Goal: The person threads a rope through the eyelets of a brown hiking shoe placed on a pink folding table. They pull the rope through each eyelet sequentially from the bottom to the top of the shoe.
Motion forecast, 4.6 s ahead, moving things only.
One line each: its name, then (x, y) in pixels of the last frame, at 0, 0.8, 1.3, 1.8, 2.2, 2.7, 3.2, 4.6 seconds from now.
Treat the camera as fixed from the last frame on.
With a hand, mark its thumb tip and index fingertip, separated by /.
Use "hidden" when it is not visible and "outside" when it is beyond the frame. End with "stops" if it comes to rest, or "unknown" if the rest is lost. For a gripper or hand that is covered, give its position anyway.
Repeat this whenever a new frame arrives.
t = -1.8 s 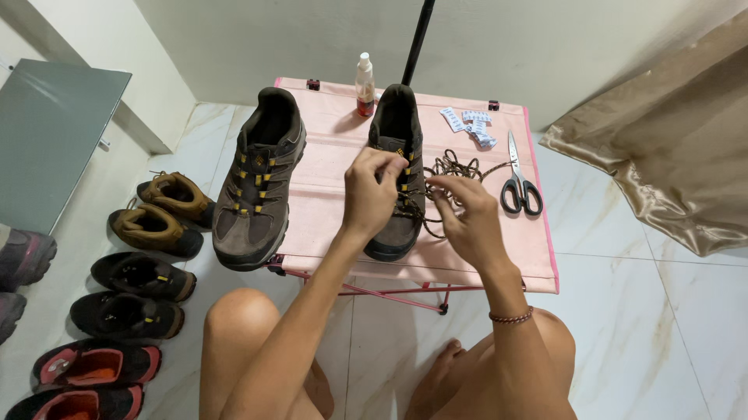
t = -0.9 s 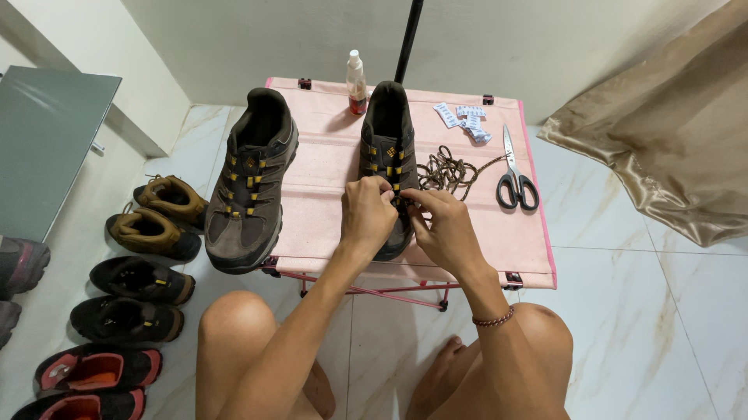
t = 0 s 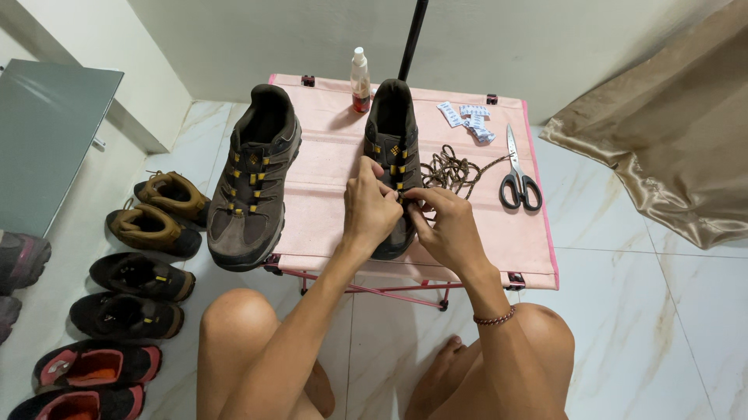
brown patterned shoelace: (416, 198) (414, 198) (410, 196) (409, 197) (409, 197) (409, 194) (389, 175) (403, 198)
left hand: (391, 193)/(382, 174) (400, 185)/(384, 176) (398, 199)/(389, 174) (396, 192)/(402, 182) (400, 190)/(400, 181) (404, 176)/(403, 178) (261, 106)/(271, 105) (393, 175)/(403, 157)

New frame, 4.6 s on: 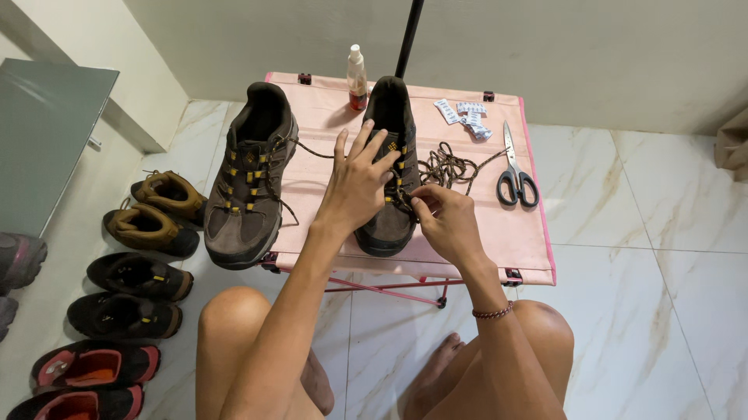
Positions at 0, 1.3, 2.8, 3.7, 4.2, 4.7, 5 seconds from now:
left hand: (389, 173)/(399, 155) (391, 175)/(390, 175) (356, 149)/(360, 143) (384, 153)/(377, 160) (384, 167)/(376, 173) (362, 144)/(345, 153) (367, 157)/(345, 146)
right hand: (414, 200)/(410, 195) (403, 199)/(405, 193) (401, 190)/(398, 187) (407, 203)/(409, 198) (420, 190)/(420, 187) (432, 194)/(434, 192) (426, 189)/(430, 186)

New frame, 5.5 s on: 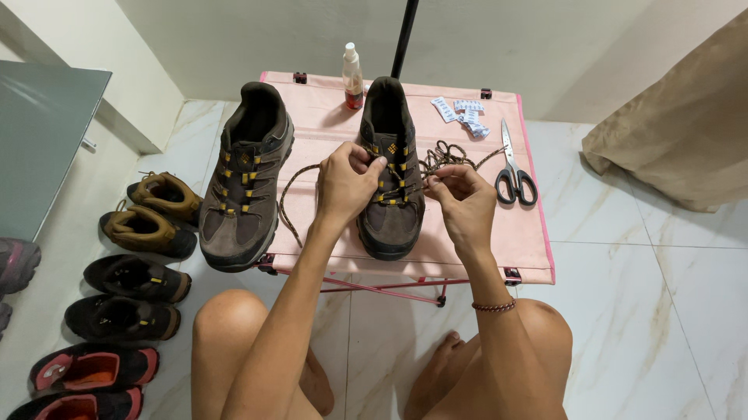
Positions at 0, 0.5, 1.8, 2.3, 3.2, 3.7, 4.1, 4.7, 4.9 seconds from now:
brown patterned shoelace: (400, 184) (399, 183) (396, 186) (385, 183) (367, 199) (367, 215) (369, 216) (368, 222) (368, 224)
left hand: (383, 161)/(368, 160) (370, 168)/(362, 162) (355, 179)/(369, 156) (392, 174)/(397, 190) (356, 161)/(356, 164) (368, 204)/(370, 201) (367, 202)/(371, 209) (369, 199)/(371, 208) (377, 199)/(371, 212)
right hand: (432, 178)/(436, 171) (442, 177)/(446, 172) (529, 162)/(525, 157) (374, 229)/(375, 220) (400, 192)/(396, 171) (395, 201)/(403, 212) (387, 187)/(385, 178) (384, 180)/(382, 178) (383, 180)/(382, 180)

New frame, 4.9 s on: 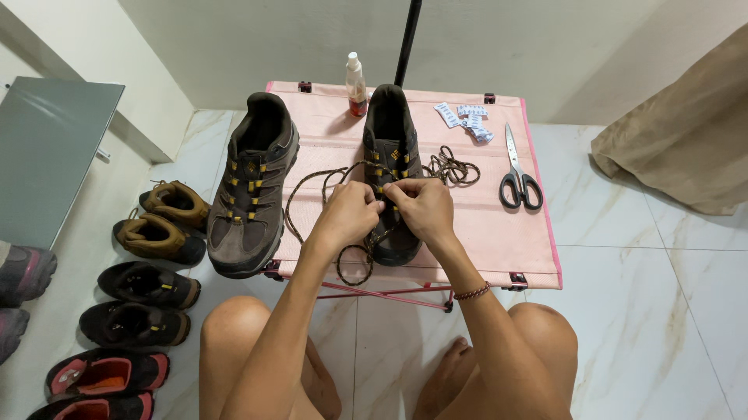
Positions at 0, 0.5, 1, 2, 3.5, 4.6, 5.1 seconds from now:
brown patterned shoelace: (373, 231) (373, 229) (373, 229) (378, 226) (382, 189) (378, 186) (395, 191)
left hand: (381, 206)/(375, 218) (378, 201)/(377, 208) (377, 197)/(376, 203) (380, 202)/(382, 207) (386, 198)/(379, 201) (378, 209)/(377, 205) (379, 207)/(375, 206)
right hand: (387, 187)/(386, 187) (388, 186)/(386, 189) (388, 186)/(386, 189) (390, 191)/(387, 198) (396, 183)/(391, 183) (381, 188)/(391, 192) (426, 166)/(434, 162)

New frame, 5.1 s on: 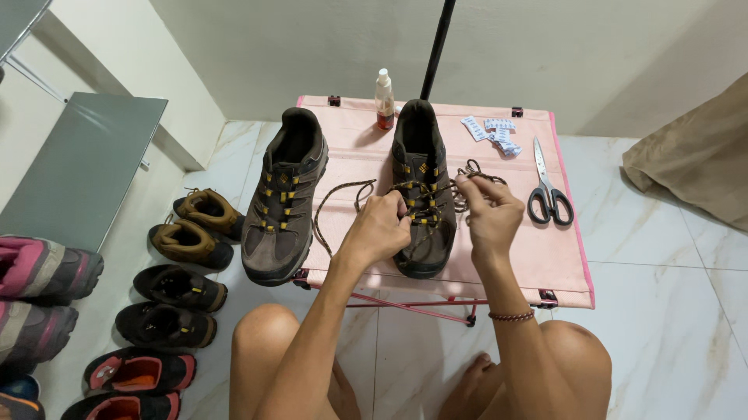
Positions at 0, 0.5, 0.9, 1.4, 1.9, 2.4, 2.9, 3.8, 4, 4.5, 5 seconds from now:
brown patterned shoelace: (423, 203) (419, 210) (408, 200) (426, 205) (432, 199) (420, 203) (430, 197) stops
left hand: (407, 219)/(402, 217) (404, 211)/(402, 214) (404, 212)/(401, 215) (413, 206)/(411, 218) (419, 226)/(423, 211) (413, 213)/(405, 210) (412, 214)/(403, 209) (408, 208)/(419, 197) (406, 204)/(417, 198) (412, 197)/(418, 159) (408, 190)/(412, 183)
right hand: (455, 179)/(463, 175) (427, 193)/(433, 192) (409, 199)/(416, 195) (448, 177)/(450, 180) (491, 173)/(483, 175) (423, 191)/(436, 182) (457, 174)/(458, 175) (467, 179)/(466, 181) stops

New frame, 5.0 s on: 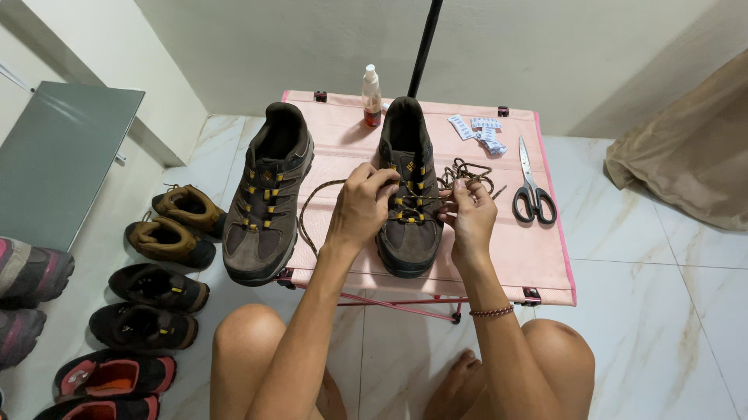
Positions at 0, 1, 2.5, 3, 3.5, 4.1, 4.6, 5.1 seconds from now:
brown patterned shoelace: (415, 198) (411, 194) (413, 196) (397, 205) (408, 207) (419, 219) stops
left hand: (396, 187)/(400, 180) (371, 183)/(378, 178) (413, 181)/(416, 190) (369, 158)/(383, 163) (369, 166)/(377, 161) (414, 198)/(413, 203) (414, 191)/(417, 194) (407, 202)/(414, 202)
right hand: (457, 181)/(454, 183) (468, 177)/(462, 178) (424, 197)/(421, 193) (398, 267)/(394, 263) (455, 249)/(449, 249) (429, 192)/(427, 181) stops

